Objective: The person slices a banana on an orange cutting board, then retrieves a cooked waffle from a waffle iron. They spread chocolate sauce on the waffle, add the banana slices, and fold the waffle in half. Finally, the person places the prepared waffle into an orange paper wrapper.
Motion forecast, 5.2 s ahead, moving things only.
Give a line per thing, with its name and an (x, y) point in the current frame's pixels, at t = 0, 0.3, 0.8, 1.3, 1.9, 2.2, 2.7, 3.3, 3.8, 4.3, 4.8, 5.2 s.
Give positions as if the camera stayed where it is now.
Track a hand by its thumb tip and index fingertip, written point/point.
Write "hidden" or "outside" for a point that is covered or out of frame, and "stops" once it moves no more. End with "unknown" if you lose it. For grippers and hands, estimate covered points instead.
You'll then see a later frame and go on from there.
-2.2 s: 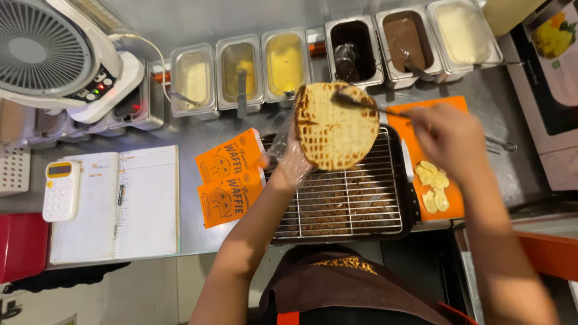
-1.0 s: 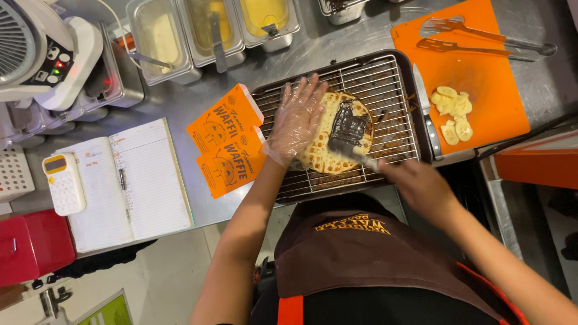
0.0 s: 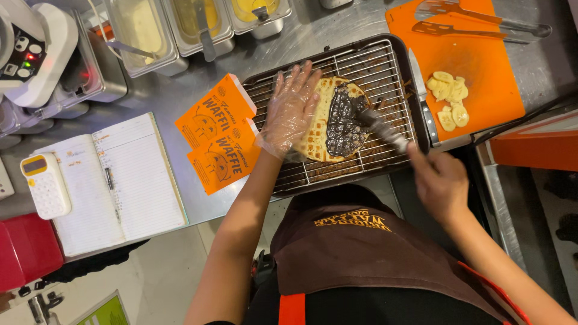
chocolate-coated spreading spatula: (393, 136) (375, 119) (376, 166) (370, 110) (382, 125) (368, 90) (388, 126) (394, 119) (400, 130) (387, 103) (389, 121) (400, 166)
right hand: (417, 169)/(403, 149) (399, 152)/(385, 137) (413, 187)/(395, 167) (406, 128)/(386, 114) (422, 143)/(404, 126) (401, 114)/(381, 96) (421, 154)/(407, 132) (425, 149)/(413, 128) (425, 160)/(413, 138) (417, 123)/(409, 109) (422, 134)/(418, 137) (429, 182)/(424, 182)

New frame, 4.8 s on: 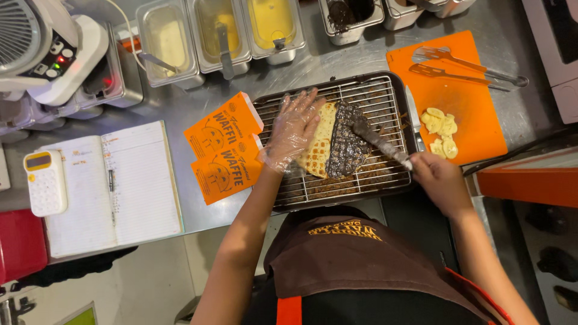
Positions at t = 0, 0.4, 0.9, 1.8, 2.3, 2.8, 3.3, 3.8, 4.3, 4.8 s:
chocolate-coated spreading spatula: (387, 149) (395, 192) (382, 137) (354, 20) stops
right hand: (417, 163)/(412, 166) (420, 208)/(415, 209) (402, 17)/(404, 12) outside outside (457, 1)/outside (452, 6)/outside (450, 5)/(454, 4) outside/(446, 3) (449, 0)/(441, 3)

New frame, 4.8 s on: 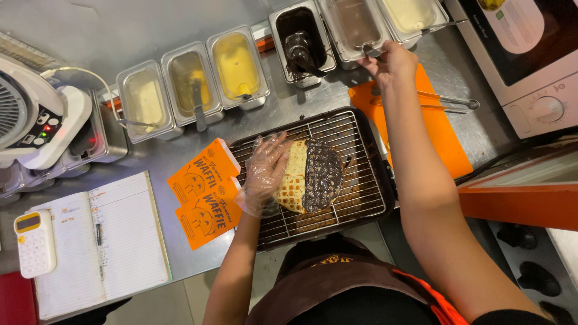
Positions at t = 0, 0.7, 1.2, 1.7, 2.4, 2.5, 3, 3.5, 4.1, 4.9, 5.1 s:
black-handled knife: (387, 153) (387, 153) (387, 153) (394, 167) (418, 207) (416, 209) (415, 205) (432, 227) (440, 229) (375, 194) (365, 184)
banana slice: hidden hidden hidden hidden hidden (403, 138) (315, 141) stops
small clump of banana slices: hidden hidden hidden hidden hidden hidden hidden hidden (430, 177) (334, 144) (334, 144)
left hand: (288, 155)/(292, 142) (287, 156)/(292, 144) (287, 155)/(292, 142) (287, 143)/(295, 133) (407, 139)/(408, 136) (410, 136)/(407, 129) (320, 142)/(315, 141) (365, 129)/(360, 128) (425, 177)/(430, 171) (333, 148)/(329, 146) (333, 143)/(330, 144)
right hand: (386, 41)/(381, 43) (409, 39)/(404, 45) (414, 62)/(409, 73) (396, 201)/(398, 180) (435, 240)/(430, 223) (438, 241)/(431, 223) (433, 231)/(423, 223) (442, 255)/(433, 247) (447, 256)/(440, 248) (395, 212)/(393, 206) (381, 197)/(380, 193)

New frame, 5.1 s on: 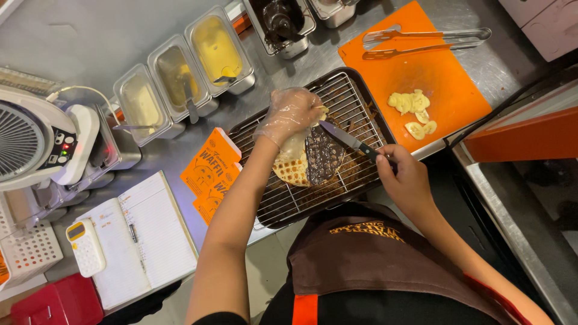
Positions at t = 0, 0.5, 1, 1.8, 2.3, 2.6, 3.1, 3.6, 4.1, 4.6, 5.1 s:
black-handled knife: (360, 147) (362, 145) (354, 152) (446, 187) (449, 183) (448, 184) (453, 183) (456, 181) (429, 176) (441, 175) (443, 168)
small clump of banana slices: (322, 112) (315, 118) (314, 123) (318, 124) stops
banana slice: (415, 130) (415, 130) (415, 130) (415, 130) (375, 128) (349, 126) (340, 131) (332, 136) stops
banana slice: (430, 127) (430, 127) (430, 127) (430, 127) (430, 127) (430, 127) (430, 127) (431, 132) (312, 155) hidden hidden
left hand: (321, 110)/(319, 112) (314, 117)/(310, 116) (305, 123)/(301, 129) (353, 114)/(354, 114) (421, 131)/(432, 128) (361, 121)/(369, 116) (361, 122)/(362, 119) (435, 134)/(440, 124) (314, 147)/(311, 144) (359, 120)/(361, 117) (404, 118)/(402, 93)
right hand: (379, 158)/(379, 154) (380, 155)/(381, 152) (370, 163)/(372, 158) (461, 210)/(455, 206) (465, 208)/(459, 202) (463, 209)/(457, 205) (466, 206)/(461, 203) (469, 206)/(465, 201) (446, 196)/(440, 193) (455, 196)/(451, 193) (456, 190)/(452, 186)

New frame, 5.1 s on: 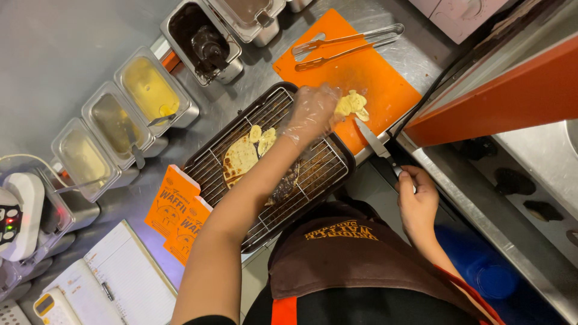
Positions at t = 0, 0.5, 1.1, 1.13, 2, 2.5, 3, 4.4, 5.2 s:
black-handled knife: (387, 156) (384, 155) (387, 157) (388, 158) (326, 175) (319, 180) (327, 181) (390, 146) (331, 186)
banana slice: (342, 107) (341, 109) (328, 115) (322, 126) (279, 161) (276, 160) (278, 164) hidden (277, 159)
clump of banana slices: hidden hidden (341, 108) (341, 108) (341, 108) (341, 108) (341, 108) (328, 93) (281, 179)
left hand: (343, 118)/(336, 97) (343, 113)/(337, 103) (323, 113)/(323, 110) (320, 120)/(321, 118) (271, 157)/(271, 158) (263, 165)/(273, 157) (270, 174)/(277, 165) (327, 97)/(323, 96) (278, 174)/(271, 179)
right hand: (403, 173)/(400, 171) (401, 172)/(399, 169) (405, 175)/(401, 172) (405, 177)/(401, 174) (346, 185)/(348, 176) (340, 191)/(340, 179) (348, 190)/(349, 180) (406, 167)/(404, 161) (353, 195)/(352, 185)

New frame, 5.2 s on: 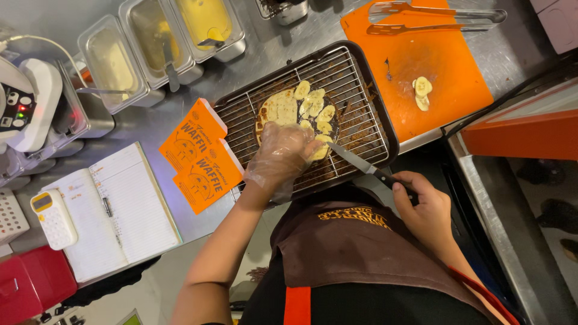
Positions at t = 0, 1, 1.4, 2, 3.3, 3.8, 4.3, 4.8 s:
black-handled knife: (372, 170) (366, 176) (450, 165) (445, 142) (446, 134) (446, 128) (442, 133) (411, 144)
small stack of banana slices: (422, 93) (422, 93) (422, 93) (422, 93) (422, 93) (432, 89) (425, 92) (383, 106)
left hand: (321, 143)/(309, 145) (310, 152)/(308, 151) (332, 135)/(336, 127) (419, 89)/(437, 83) (418, 106)/(429, 90) (398, 77)/(393, 78) (335, 132)/(331, 129) (342, 108)/(341, 106)
right hand: (395, 185)/(396, 175) (394, 190)/(394, 180) (461, 190)/(458, 184) (455, 167)/(451, 163) (455, 156)/(452, 147) (457, 152)/(454, 142) (455, 158)/(451, 147) (430, 167)/(424, 156)

